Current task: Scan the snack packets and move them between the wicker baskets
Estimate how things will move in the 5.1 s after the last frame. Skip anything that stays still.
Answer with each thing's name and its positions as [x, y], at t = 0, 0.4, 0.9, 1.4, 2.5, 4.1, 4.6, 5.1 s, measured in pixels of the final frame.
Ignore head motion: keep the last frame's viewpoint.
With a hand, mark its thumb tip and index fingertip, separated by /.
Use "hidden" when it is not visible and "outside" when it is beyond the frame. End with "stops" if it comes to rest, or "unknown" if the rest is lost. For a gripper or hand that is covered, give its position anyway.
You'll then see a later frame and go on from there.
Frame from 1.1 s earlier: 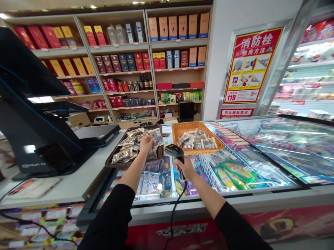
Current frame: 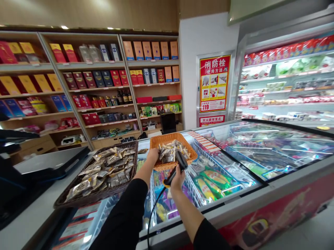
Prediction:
black handheld barcode scanner: hidden [160, 172] [156, 178] [160, 171] [172, 166] [157, 175] [156, 174] [147, 178]
clear and gold snack packet: hidden hidden [118, 165] [131, 153] [159, 151] hidden hidden hidden
clear and gold snack packet: hidden hidden hidden hidden hidden [127, 171] [126, 166] [125, 161]
left hand: [158, 155]/[159, 155] [125, 175]/[122, 173] [127, 174]/[122, 166] [135, 150]/[132, 151] [156, 152]/[156, 151] [130, 169]/[127, 164] unknown

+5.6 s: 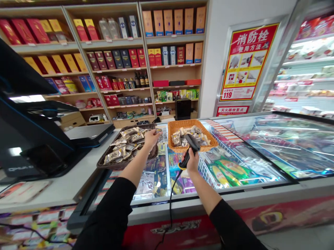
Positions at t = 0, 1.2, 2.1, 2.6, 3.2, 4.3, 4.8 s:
black handheld barcode scanner: [190, 148] [179, 152] [180, 152] [178, 151] [173, 152] [192, 148] [181, 149]
clear and gold snack packet: hidden hidden [144, 137] [151, 134] [152, 134] hidden hidden
left hand: [161, 132]/[160, 135] [134, 152]/[133, 147] [144, 130]/[142, 136] [155, 132]/[153, 133] [154, 134]/[153, 135] [159, 134]/[159, 134] [149, 134]/[148, 139]
right hand: [190, 148]/[188, 149] [177, 152]/[177, 156] [179, 152]/[179, 156] [175, 154]/[175, 159] [171, 156]/[172, 161] [190, 147]/[188, 152] [180, 151]/[179, 156]

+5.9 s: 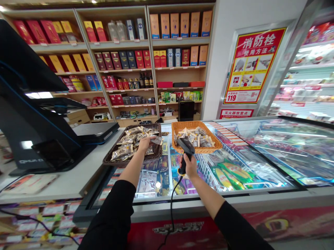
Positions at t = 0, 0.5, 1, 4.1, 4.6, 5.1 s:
black handheld barcode scanner: [186, 151] [178, 152] [179, 154] [198, 148] [192, 150] [192, 150]
clear and gold snack packet: [155, 140] [152, 133] [153, 134] hidden hidden hidden
left hand: [153, 139]/[155, 137] [155, 136]/[151, 133] [153, 135]/[152, 134] [181, 130]/[178, 125] [135, 154]/[130, 147] [144, 150]/[142, 149]
right hand: [184, 153]/[183, 159] [175, 157]/[176, 161] [178, 156]/[177, 160] [199, 146]/[197, 151] [191, 149]/[190, 153] [191, 149]/[191, 153]

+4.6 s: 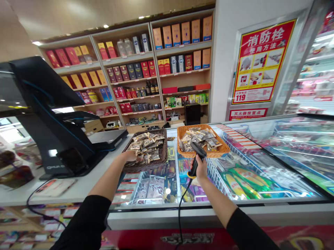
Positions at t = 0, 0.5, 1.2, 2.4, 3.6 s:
black handheld barcode scanner: [197, 155] [198, 155] [186, 156] [206, 151] [186, 162]
clear and gold snack packet: hidden [147, 151] [168, 137] [190, 142] hidden
left hand: [142, 160]/[138, 153] [151, 156]/[149, 155] [171, 139]/[170, 138] [191, 144]/[189, 141] [148, 156]/[144, 154]
right hand: [196, 154]/[196, 158] [196, 154]/[196, 158] [184, 160]/[186, 165] [205, 151]/[203, 155] [185, 161]/[183, 164]

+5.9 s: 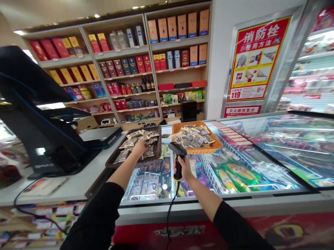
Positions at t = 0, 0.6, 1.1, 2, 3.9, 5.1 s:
clear and gold snack packet: hidden [151, 149] [152, 148] [149, 139] hidden hidden
clear and gold snack packet: hidden hidden hidden hidden [135, 138] [156, 137]
left hand: [150, 149]/[150, 148] [157, 156]/[148, 150] [155, 147]/[151, 144] [150, 140]/[148, 137] [142, 141]/[138, 141] [155, 141]/[157, 139]

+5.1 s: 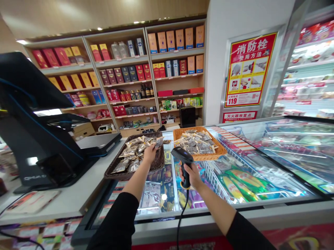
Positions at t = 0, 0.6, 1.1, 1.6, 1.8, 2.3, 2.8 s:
black handheld barcode scanner: [184, 160] [212, 155] [207, 153] [184, 160] [185, 161] [186, 161] [183, 161]
clear and gold snack packet: [158, 143] [185, 138] hidden hidden hidden hidden hidden
clear and gold snack packet: hidden hidden hidden hidden [139, 163] [143, 156] hidden
left hand: [157, 148]/[159, 145] [177, 141]/[186, 139] [177, 145]/[186, 140] [142, 162]/[136, 162] [144, 163]/[138, 162] [142, 158]/[141, 157] unknown
right hand: [183, 164]/[181, 167] [213, 153]/[208, 155] [206, 152]/[203, 155] [184, 161]/[182, 163] [184, 161]/[183, 165] [185, 162]/[184, 165] [180, 166]/[180, 169]

